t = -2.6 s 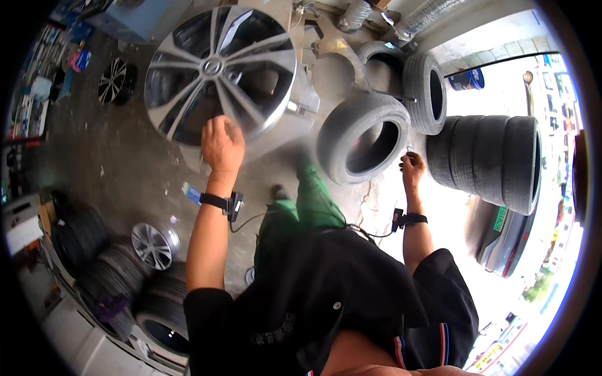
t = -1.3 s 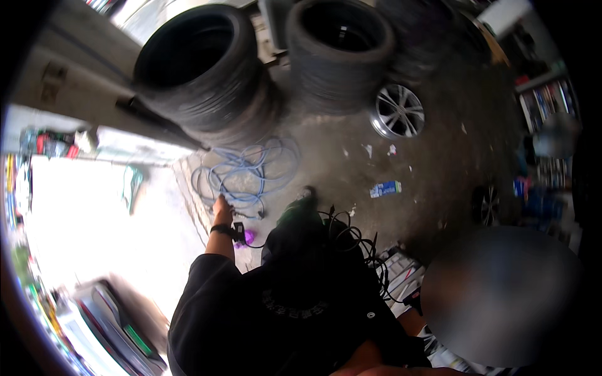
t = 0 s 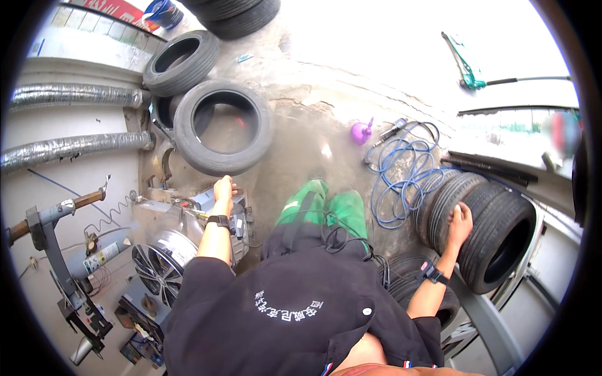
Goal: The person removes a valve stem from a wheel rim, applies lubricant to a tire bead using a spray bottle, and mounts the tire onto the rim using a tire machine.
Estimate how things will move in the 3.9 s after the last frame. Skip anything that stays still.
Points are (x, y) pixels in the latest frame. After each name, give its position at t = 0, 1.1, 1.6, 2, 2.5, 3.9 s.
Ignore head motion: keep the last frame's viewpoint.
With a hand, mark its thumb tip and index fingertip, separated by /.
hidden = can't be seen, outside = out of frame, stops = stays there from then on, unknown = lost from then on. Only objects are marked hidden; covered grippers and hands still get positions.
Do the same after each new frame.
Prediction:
purple spray bottle: (361, 132) (361, 132) (346, 126) (297, 116) (254, 113) (297, 116)
left hand: (230, 178)/(232, 180) (244, 200)/(245, 201) (190, 180)/(191, 187) (180, 154)/(183, 162) (186, 150)/(181, 161) (186, 149)/(181, 160)
right hand: (456, 206)/(457, 203) (369, 152)/(376, 155) (352, 125)/(351, 130) (301, 112)/(304, 120) (250, 114)/(258, 118) (289, 117)/(297, 119)

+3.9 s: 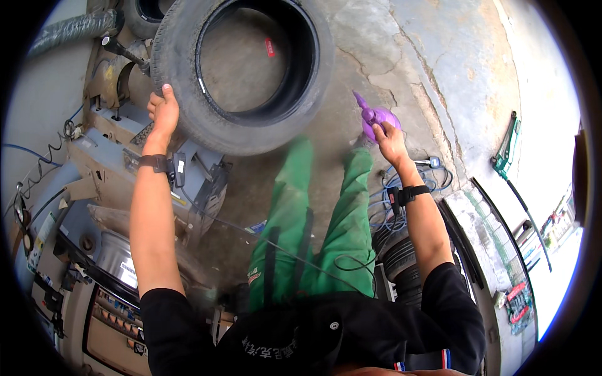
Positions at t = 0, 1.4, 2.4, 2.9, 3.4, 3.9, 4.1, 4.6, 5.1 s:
worn black tire: (245, 64) (242, 61) (292, 69) (328, 105) (300, 139) (313, 142) (318, 139) (326, 136) (314, 139)
purple spray bottle: (378, 122) (387, 118) (410, 155) (437, 184) (420, 191) (417, 179) (417, 167) (404, 149) (402, 175)
left hand: (167, 85)/(151, 95) (176, 55)/(152, 75) (322, 114)/(263, 117) (310, 178)/(284, 170) (252, 116)/(205, 131) (312, 143)/(274, 121) (307, 157)/(286, 124) (279, 170)/(267, 129) (258, 169)/(243, 130)
right hand: (373, 125)/(377, 129) (408, 119)/(396, 131) (433, 166)/(419, 174) (449, 193)/(437, 200) (435, 198)/(424, 204) (424, 190)/(417, 196) (416, 181)/(415, 184) (399, 164)/(398, 165) (402, 201)/(404, 197)

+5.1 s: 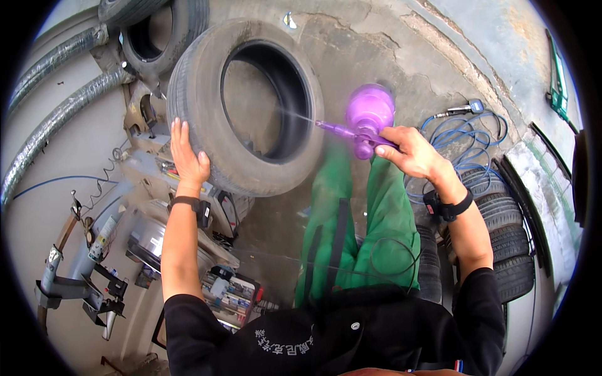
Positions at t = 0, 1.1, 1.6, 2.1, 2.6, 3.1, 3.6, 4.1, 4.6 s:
worn black tire: (246, 108) (249, 110) (250, 106) (249, 105) (248, 100) (249, 97) (243, 100) (222, 111) (236, 118)
purple spray bottle: (368, 118) (393, 117) (384, 87) (365, 123) (385, 71) (404, 44) (426, 5) outside outside
left hand: (203, 148)/(183, 121) (212, 144)/(192, 116) (214, 142)/(194, 114) (215, 141)/(195, 113) (212, 140)/(195, 111) (190, 138)/(175, 124) (188, 150)/(175, 137) (200, 140)/(179, 131) (267, 132)/(231, 124)
right hand: (378, 152)/(389, 146) (381, 141)/(391, 139) (372, 100)/(381, 101) (378, 165)/(384, 151) (383, 89)/(392, 91) (410, 41)/(411, 47) (432, 12)/(432, 15) (380, 16)/(380, 18) (245, 87)/(236, 82)

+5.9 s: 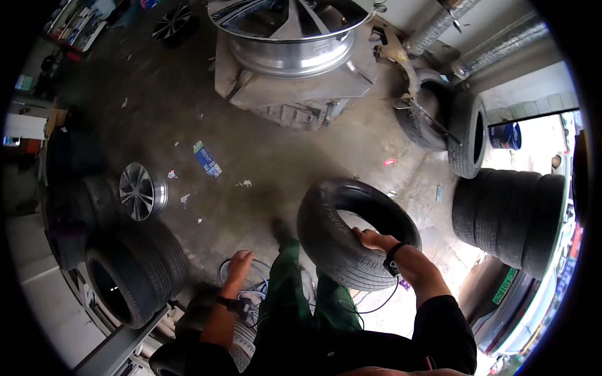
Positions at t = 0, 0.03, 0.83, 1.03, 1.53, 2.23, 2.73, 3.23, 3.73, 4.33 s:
worn black tire: (357, 233) (355, 235) (200, 240) (168, 199) outside outside outside outside outside outside
tire machine swing arm with mounting head: (451, 9) (451, 9) (451, 9) (451, 9) (451, 9) (451, 9) (451, 9) outside outside outside
left hand: (252, 253)/(251, 253) (247, 253)/(246, 252) (175, 315)/(191, 295) (161, 303)/(173, 278) (136, 73)/(168, 61) outside outside outside outside outside
right hand: (350, 227)/(357, 236) (348, 226)/(355, 236) (223, 326)/(244, 289) (234, 315)/(256, 259) (432, 76)/(430, 61) (384, 77)/(395, 80) outside/(470, 8) outside outside outside

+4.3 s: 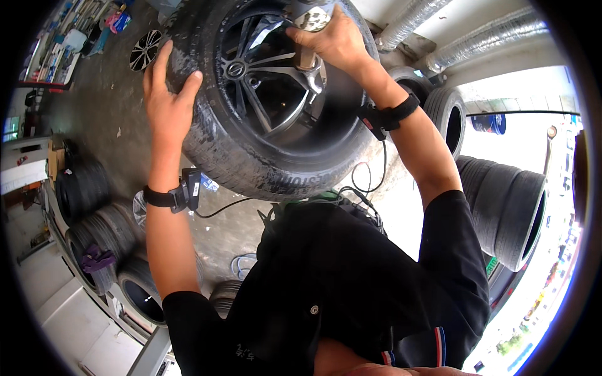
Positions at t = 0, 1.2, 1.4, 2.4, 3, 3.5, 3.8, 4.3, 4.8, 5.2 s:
worn black tire: (271, 94) (279, 87) (280, 97) (257, 111) (244, 102) (249, 106) (249, 101) (242, 96) (243, 96) (237, 103)
left hand: (196, 71)/(171, 43) (180, 72)/(162, 49) (160, 75)/(152, 59) (158, 140)/(136, 139) (166, 151)/(136, 145) (158, 141)/(131, 138) (159, 139)/(143, 151) (147, 103)/(127, 117) (143, 109)/(127, 115) (143, 115)/(129, 130)

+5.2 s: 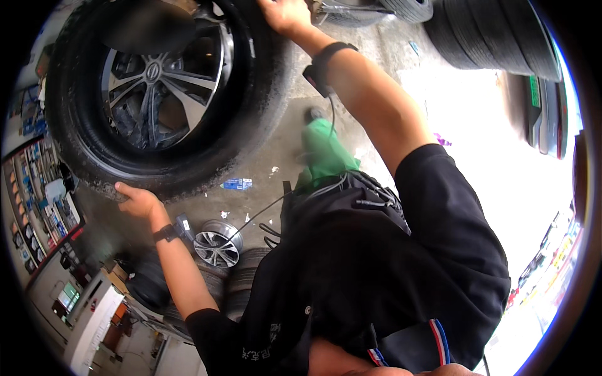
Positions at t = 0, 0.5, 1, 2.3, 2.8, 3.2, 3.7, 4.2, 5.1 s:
worn black tire: (169, 94) (165, 87) (163, 88) (180, 80) (172, 84) (166, 84) (167, 76) (165, 72) (176, 62)
left hand: (117, 179)/(124, 201) (127, 181)/(129, 199) (130, 192)/(131, 202) (130, 165)/(122, 175) (113, 155)/(107, 158) (125, 166)/(121, 169) (116, 149)/(118, 154) (102, 130)/(106, 135) (85, 150)/(99, 143)
right hand: outside outside outside (300, 64)/(314, 64) (228, 140)/(226, 131) (216, 158)/(220, 151) (191, 175)/(192, 169) outside (270, 37)/(312, 17)

